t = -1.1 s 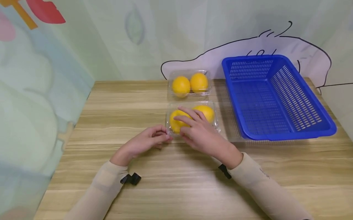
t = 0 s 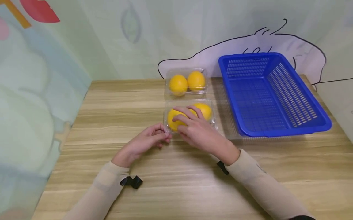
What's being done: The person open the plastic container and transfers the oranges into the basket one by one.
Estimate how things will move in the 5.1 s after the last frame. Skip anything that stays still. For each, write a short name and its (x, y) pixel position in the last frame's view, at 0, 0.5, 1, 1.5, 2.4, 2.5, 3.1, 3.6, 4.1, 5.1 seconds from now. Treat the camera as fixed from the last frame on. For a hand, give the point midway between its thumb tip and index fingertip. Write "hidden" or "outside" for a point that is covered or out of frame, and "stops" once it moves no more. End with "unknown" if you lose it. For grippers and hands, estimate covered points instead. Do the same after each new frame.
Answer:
left hand: (163, 134) (163, 134) (162, 132) (164, 132) (174, 125) (177, 125) (184, 124) (185, 124) (185, 124) (182, 119)
right hand: (174, 134) (175, 133) (174, 132) (175, 131) (190, 126) (195, 128) (209, 134) (208, 128) stops

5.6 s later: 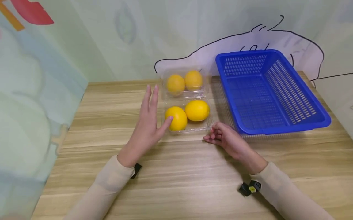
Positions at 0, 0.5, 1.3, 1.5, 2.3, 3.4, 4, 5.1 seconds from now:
left hand: (160, 103) (163, 115) (160, 126) (159, 129) (163, 144) stops
right hand: (206, 129) (205, 130) (198, 147) (194, 149) (170, 123) (163, 121) (163, 120) (162, 115)

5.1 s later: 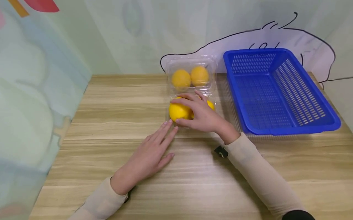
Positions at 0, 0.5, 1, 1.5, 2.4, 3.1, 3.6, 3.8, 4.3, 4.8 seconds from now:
orange: (180, 110) (183, 103) (203, 99) (231, 93) (258, 97) (259, 107) (258, 112) (258, 113) (258, 115) (258, 117)
right hand: (168, 111) (171, 105) (191, 102) (219, 95) (244, 99) (246, 108) (243, 113) (243, 114) stops

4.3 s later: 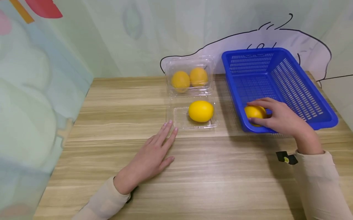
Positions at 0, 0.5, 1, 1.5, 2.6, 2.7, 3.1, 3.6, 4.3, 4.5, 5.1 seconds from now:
orange: (201, 111) (201, 111) (201, 111) (201, 111) (201, 111) (201, 111) (201, 111) (200, 110) (200, 111) (199, 110) (208, 99)
right hand: (240, 113) (240, 115) (240, 112) (240, 112) (215, 101) (210, 100) (189, 106) (188, 112) (187, 112) (186, 111) (196, 99)

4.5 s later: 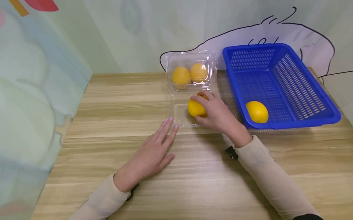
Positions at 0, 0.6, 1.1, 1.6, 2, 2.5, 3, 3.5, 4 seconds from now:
orange: (199, 106) (209, 95) (227, 86) (245, 80) (253, 82) (253, 84) (250, 89) (249, 92) (249, 91)
right hand: (186, 107) (196, 95) (215, 85) (233, 77) (240, 77) (242, 79) (238, 83) (238, 89) (237, 90)

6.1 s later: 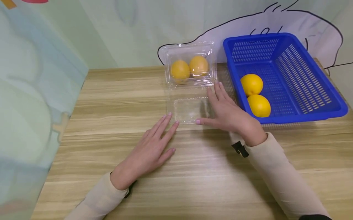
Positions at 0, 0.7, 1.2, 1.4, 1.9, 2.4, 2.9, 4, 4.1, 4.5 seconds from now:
clear plastic clamshell container: (192, 95) (192, 96) (192, 95) (192, 96) (191, 95) (183, 96) (174, 97) (169, 95) (166, 95) (157, 95)

